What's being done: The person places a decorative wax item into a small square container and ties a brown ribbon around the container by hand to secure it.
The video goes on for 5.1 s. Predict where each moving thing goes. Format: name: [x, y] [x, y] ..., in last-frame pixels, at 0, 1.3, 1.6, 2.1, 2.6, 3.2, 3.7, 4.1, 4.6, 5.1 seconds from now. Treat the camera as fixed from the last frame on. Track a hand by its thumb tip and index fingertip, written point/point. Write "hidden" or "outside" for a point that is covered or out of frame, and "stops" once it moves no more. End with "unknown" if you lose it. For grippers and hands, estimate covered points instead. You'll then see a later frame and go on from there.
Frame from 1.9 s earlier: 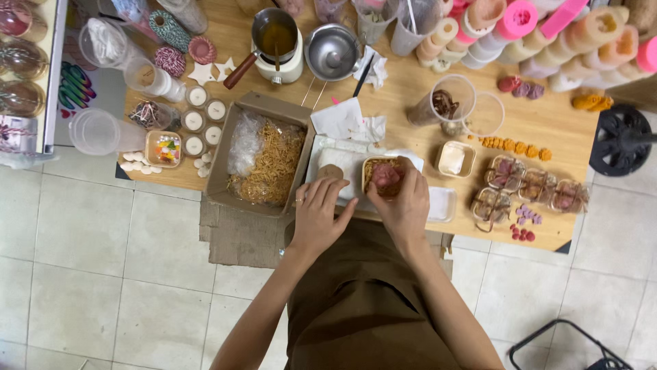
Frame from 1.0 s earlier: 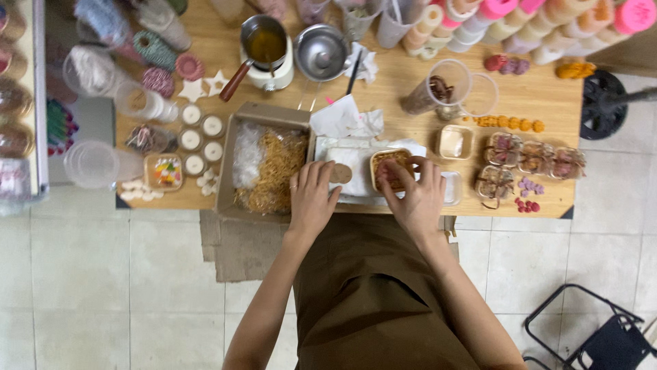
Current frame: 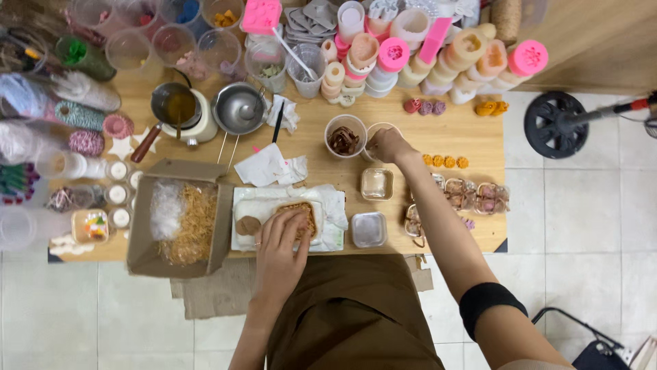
dried flower sprig: hidden [386, 141] [337, 197] [304, 218] [305, 216] [303, 219] [307, 223] [308, 224] [306, 219] [306, 215]
left hand: [308, 233]/[304, 213] [333, 218]/[327, 200] [324, 222]/[320, 188] [283, 225]/[291, 213] [292, 215]/[293, 209] [291, 216]/[292, 213] [294, 222]/[298, 218] [296, 220]/[296, 214] [297, 224]/[293, 215] [290, 228]/[290, 221]
right hand: [374, 151]/[368, 147] [405, 144]/[409, 132] [353, 199]/[355, 190] [315, 226]/[319, 218] [313, 232]/[322, 224] [312, 251]/[321, 248] [311, 244]/[320, 243] [303, 243]/[304, 230] [298, 242]/[299, 232] [297, 242]/[299, 230]

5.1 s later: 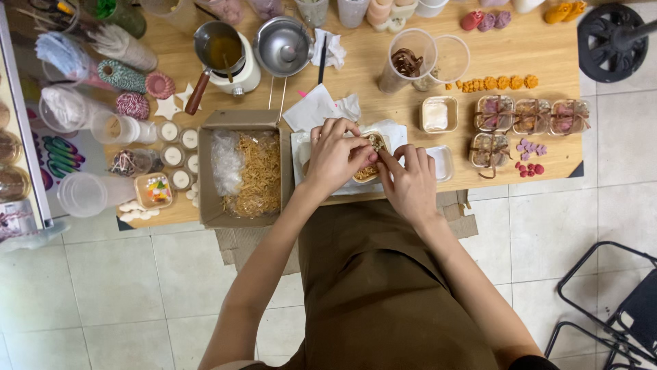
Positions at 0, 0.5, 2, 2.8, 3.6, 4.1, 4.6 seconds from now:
round kraft paper tag: [314, 159] [314, 159] [384, 155] [381, 152] stops
clear square plastic lid: [439, 163] [439, 163] [439, 163] [439, 163] [430, 162] [446, 160] [483, 150]
left hand: [371, 152]/[367, 146] [305, 158]/[303, 147] [394, 164]/[370, 155] [388, 174]/[381, 158] [396, 168]/[378, 150] [400, 178]/[380, 161] [422, 173]/[403, 163]
right hand: [382, 164]/[382, 150] [389, 164]/[385, 156] [399, 152]/[396, 144] [393, 150]/[388, 143] [438, 179]/[422, 144] [454, 180]/[436, 135] [483, 178]/[473, 127]

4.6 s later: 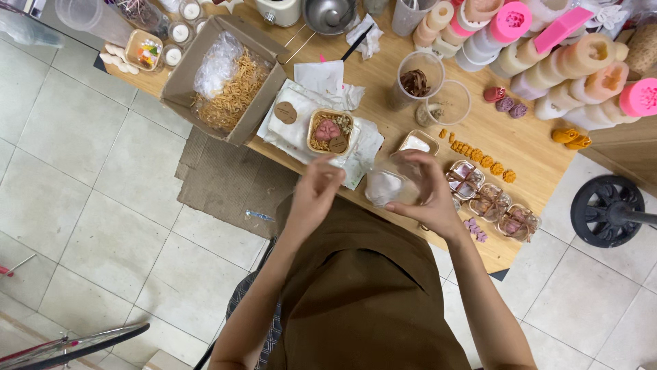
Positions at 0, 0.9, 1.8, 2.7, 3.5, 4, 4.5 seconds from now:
clear square plastic lid: [398, 181] [323, 127] [324, 129] [331, 132] [333, 138] [337, 142] [331, 135]
left hand: [341, 173]/[337, 159] [294, 138]/[298, 127] [305, 138]/[311, 137] [310, 111]/[310, 110] [312, 111]/[317, 106] [314, 122]/[318, 123] [315, 160]/[311, 147]
right hand: [386, 207]/[404, 158] [322, 152]/[334, 100] [317, 152]/[319, 103] [316, 154]/[325, 95] [338, 155]/[362, 114] [338, 160]/[334, 112] [338, 158]/[336, 109]

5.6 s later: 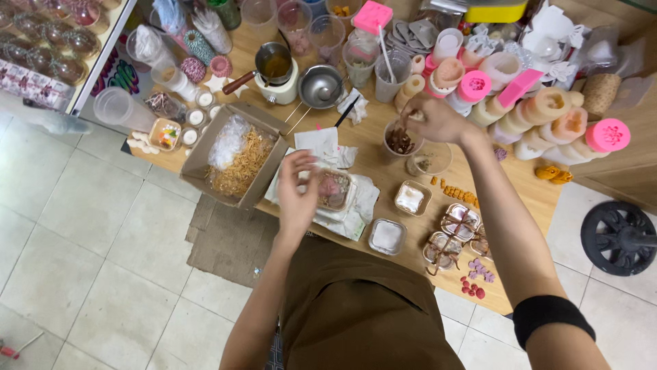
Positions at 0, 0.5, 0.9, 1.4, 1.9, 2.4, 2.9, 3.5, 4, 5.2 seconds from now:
square kraft container with shredded paper: [333, 190] [333, 190] [333, 190] [333, 190] [333, 190] [333, 190] [333, 190] [333, 190] [333, 190] [321, 179]
clear square plastic lid: [333, 189] [333, 189] [333, 189] [333, 189] [333, 189] [333, 189] [333, 189] [333, 189] [333, 189] [322, 178]
brown ribbon: [403, 125] [440, 98] [483, 116] [482, 138] [448, 147] [422, 151] [391, 129] [310, 188] [296, 197] [321, 180]
left hand: [319, 170]/[311, 153] [434, 125]/[440, 121] [410, 128]/[401, 147] [361, 143]/[359, 159] [331, 159]/[331, 174] [297, 171]/[306, 184] [268, 183]/[279, 193] [263, 246]/[264, 243] [288, 194]/[301, 192] [323, 183]/[329, 154]
right hand: [405, 124]/[403, 121] [468, 76]/[462, 78] [622, 82]/[605, 105] [648, 129]/[637, 132] [597, 135]/[597, 137] [548, 93]/[554, 108] [505, 70]/[509, 72] [319, 131]/[300, 117] [300, 203]/[295, 195] [316, 203]/[328, 154]

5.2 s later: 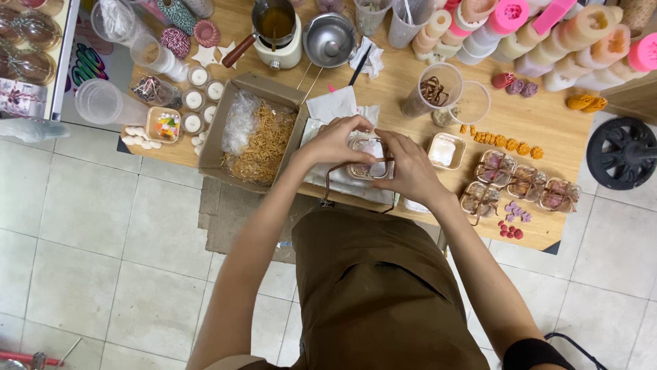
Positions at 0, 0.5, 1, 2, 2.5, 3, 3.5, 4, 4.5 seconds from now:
square kraft container with shredded paper: [369, 158] [375, 171] [384, 171] [333, 135] [350, 137] [358, 152] [365, 161] [371, 166] [379, 167]
pink wax decoration: [366, 158] [372, 171] [378, 176] [334, 139] [351, 142] [358, 157] [363, 167] [367, 174] [378, 173]
dried flower sprig: hidden hidden [382, 152] [308, 131] [319, 130] [323, 140] [331, 147] [336, 149] [344, 151]
round kraft paper tag: hidden hidden [396, 177] [330, 112] [344, 111] [353, 124] [362, 140] [365, 150] [374, 152]
clear square plastic lid: [369, 157] [375, 170] [385, 170] [332, 134] [350, 136] [357, 151] [365, 160] [370, 165] [379, 166]
brown ribbon: [370, 160] [371, 170] [382, 170] [345, 147] [355, 157] [349, 161] [367, 172] [363, 172] [362, 166]
left hand: [371, 162]/[369, 128] [370, 172]/[375, 151] [382, 173]/[379, 168] [322, 127]/[313, 123] [335, 129]/[327, 116] [340, 140]/[334, 127] [344, 152]/[353, 154] [344, 158]/[350, 163] [361, 158]/[355, 152]
right hand: [369, 187]/[378, 130] [377, 196]/[376, 146] [411, 187]/[411, 145] [368, 173]/[370, 176] [380, 181]/[375, 169] [356, 169]/[346, 156] [389, 149]/[371, 135] [387, 160]/[386, 174] [384, 160]/[375, 163]

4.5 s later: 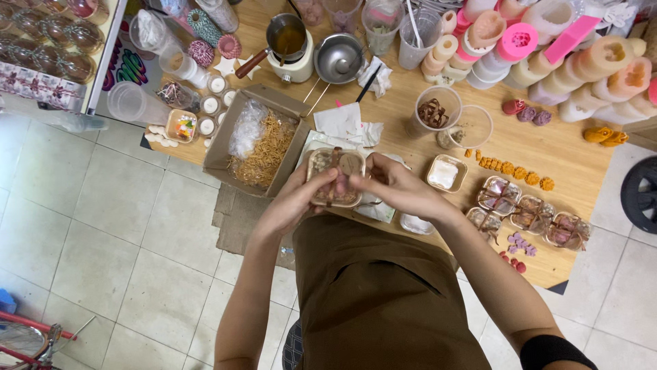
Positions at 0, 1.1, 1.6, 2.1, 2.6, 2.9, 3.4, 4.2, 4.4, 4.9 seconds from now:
square kraft container with shredded paper: [336, 178] [350, 177] stops
dried flower sprig: [321, 161] [354, 169] hidden hidden hidden hidden hidden hidden hidden hidden
round kraft paper tag: [350, 164] [375, 178] hidden hidden hidden hidden hidden hidden hidden hidden
clear square plastic lid: [336, 177] [350, 176] stops
brown ribbon: [338, 177] [362, 184] [366, 182] [357, 176] [350, 168] [354, 158] [355, 157] [355, 159] [351, 163] [347, 172]
left hand: [332, 169]/[335, 163] [348, 183]/[346, 160] [352, 179]/[344, 156] [332, 152]/[317, 161] [350, 170]/[361, 151] [366, 166]/[374, 157] [357, 153]/[365, 146] [350, 157]/[346, 152] [346, 161]/[348, 153] [308, 186]/[301, 189]
right hand: [356, 173]/[355, 176] [372, 193]/[377, 186] [397, 181]/[397, 190] [407, 188]/[411, 182] [373, 169]/[377, 161] [361, 152]/[360, 143] [382, 136]/[390, 99] [382, 145]/[378, 119] [362, 151]/[356, 140] [398, 130]/[396, 130]

